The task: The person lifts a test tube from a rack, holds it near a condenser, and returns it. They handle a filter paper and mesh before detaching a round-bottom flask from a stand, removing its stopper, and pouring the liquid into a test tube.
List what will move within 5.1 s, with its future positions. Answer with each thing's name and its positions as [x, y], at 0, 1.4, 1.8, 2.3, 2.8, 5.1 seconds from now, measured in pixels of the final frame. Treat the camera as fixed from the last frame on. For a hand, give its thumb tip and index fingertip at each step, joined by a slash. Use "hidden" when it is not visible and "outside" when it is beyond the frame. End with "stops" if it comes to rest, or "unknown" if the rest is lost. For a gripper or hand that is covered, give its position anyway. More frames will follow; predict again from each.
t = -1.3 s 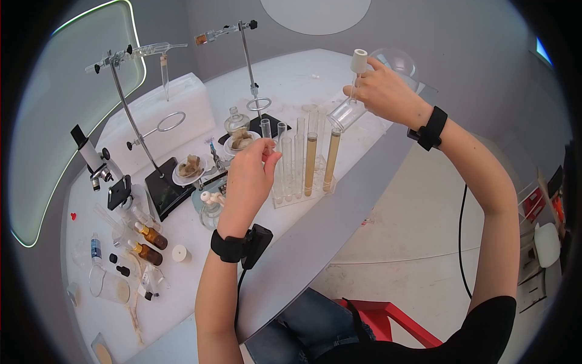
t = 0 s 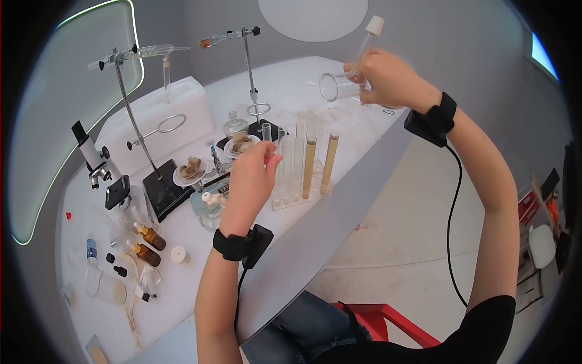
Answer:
round-bottom glass flask with stoppered side arm: [377, 88] [349, 100] [351, 100] [352, 100] [351, 98] [350, 93]
right hand: [368, 86]/[363, 79] [338, 109]/[321, 107] [337, 108]/[321, 107] [337, 105]/[322, 107] [335, 105]/[322, 106] [328, 105]/[323, 107]

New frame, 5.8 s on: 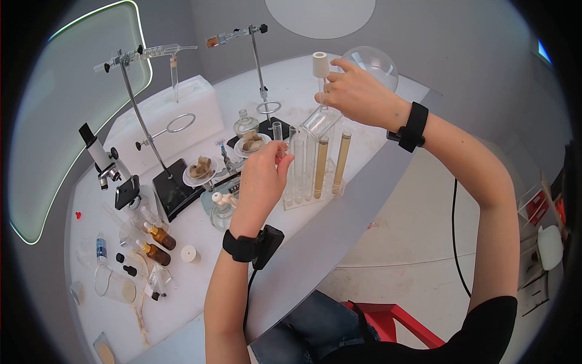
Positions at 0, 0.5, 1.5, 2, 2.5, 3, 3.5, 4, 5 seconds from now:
round-bottom glass flask with stoppered side arm: [354, 86] [352, 84] [352, 82] [351, 81] [351, 81] [358, 92] [393, 99] [267, 125] [52, 249]
left hand: [291, 157]/[285, 149] [291, 157]/[285, 149] [291, 155]/[285, 146] [291, 153]/[285, 145] [292, 155]/[285, 147] [289, 154]/[280, 139] [307, 353]/[298, 324] unknown
right hand: [336, 97]/[326, 98] [333, 97]/[329, 100] [331, 95]/[329, 98] [330, 95]/[329, 98] [334, 94]/[325, 96] [348, 101]/[333, 100] [383, 96]/[384, 85] [241, 119]/[254, 108] [36, 242]/[43, 235]

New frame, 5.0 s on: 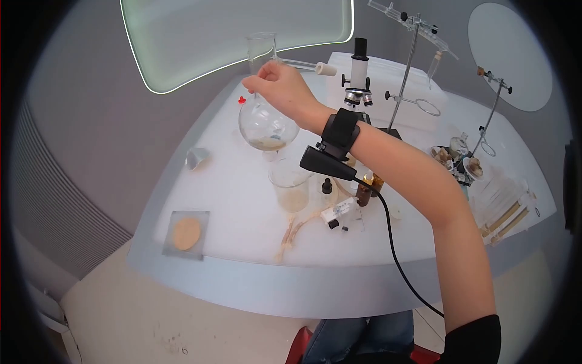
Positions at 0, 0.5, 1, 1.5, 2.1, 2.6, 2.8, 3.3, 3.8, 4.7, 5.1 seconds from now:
round-bottom glass flask with stoppered side arm: [267, 106] [310, 99] [459, 117] [474, 254] [484, 285] [477, 302] [479, 303] [474, 283] [479, 238] [491, 277] [496, 280]
right hand: [249, 83]/[260, 85] [293, 74]/[302, 77] [456, 88]/[445, 88] [470, 258]/[470, 247] [478, 295]/[480, 283] [473, 304]/[473, 296] [475, 305]/[474, 296] [470, 287]/[471, 274] [476, 238]/[477, 228] [488, 283]/[494, 266] [489, 289]/[500, 273]

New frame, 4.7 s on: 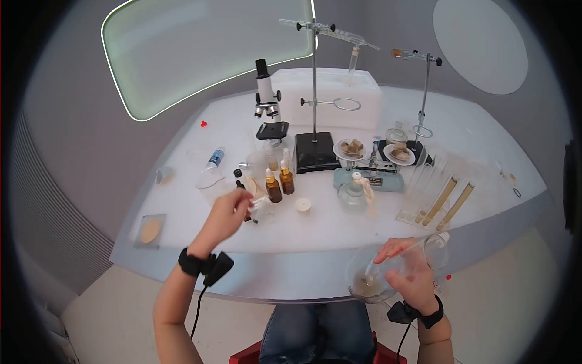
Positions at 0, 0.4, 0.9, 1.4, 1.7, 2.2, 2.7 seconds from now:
round-bottom glass flask with stoppered side arm: [387, 267] [399, 272] [394, 277] [398, 281] [400, 277] [380, 222] [327, 200]
small clear beaker: [256, 167] [256, 167] [257, 166] [263, 163] [264, 149] [322, 246] [312, 240]
left hand: [249, 202]/[251, 201] [269, 156]/[264, 179] [267, 160]/[266, 185] [264, 143]/[259, 171] [256, 124]/[248, 153] [314, 227]/[302, 245] [281, 258]/[284, 254]
right hand: [383, 274]/[390, 253] [391, 282]/[404, 263] [387, 289]/[399, 270] [389, 293]/[399, 275] [390, 287]/[401, 269] [373, 221]/[382, 212] [316, 189]/[327, 188]

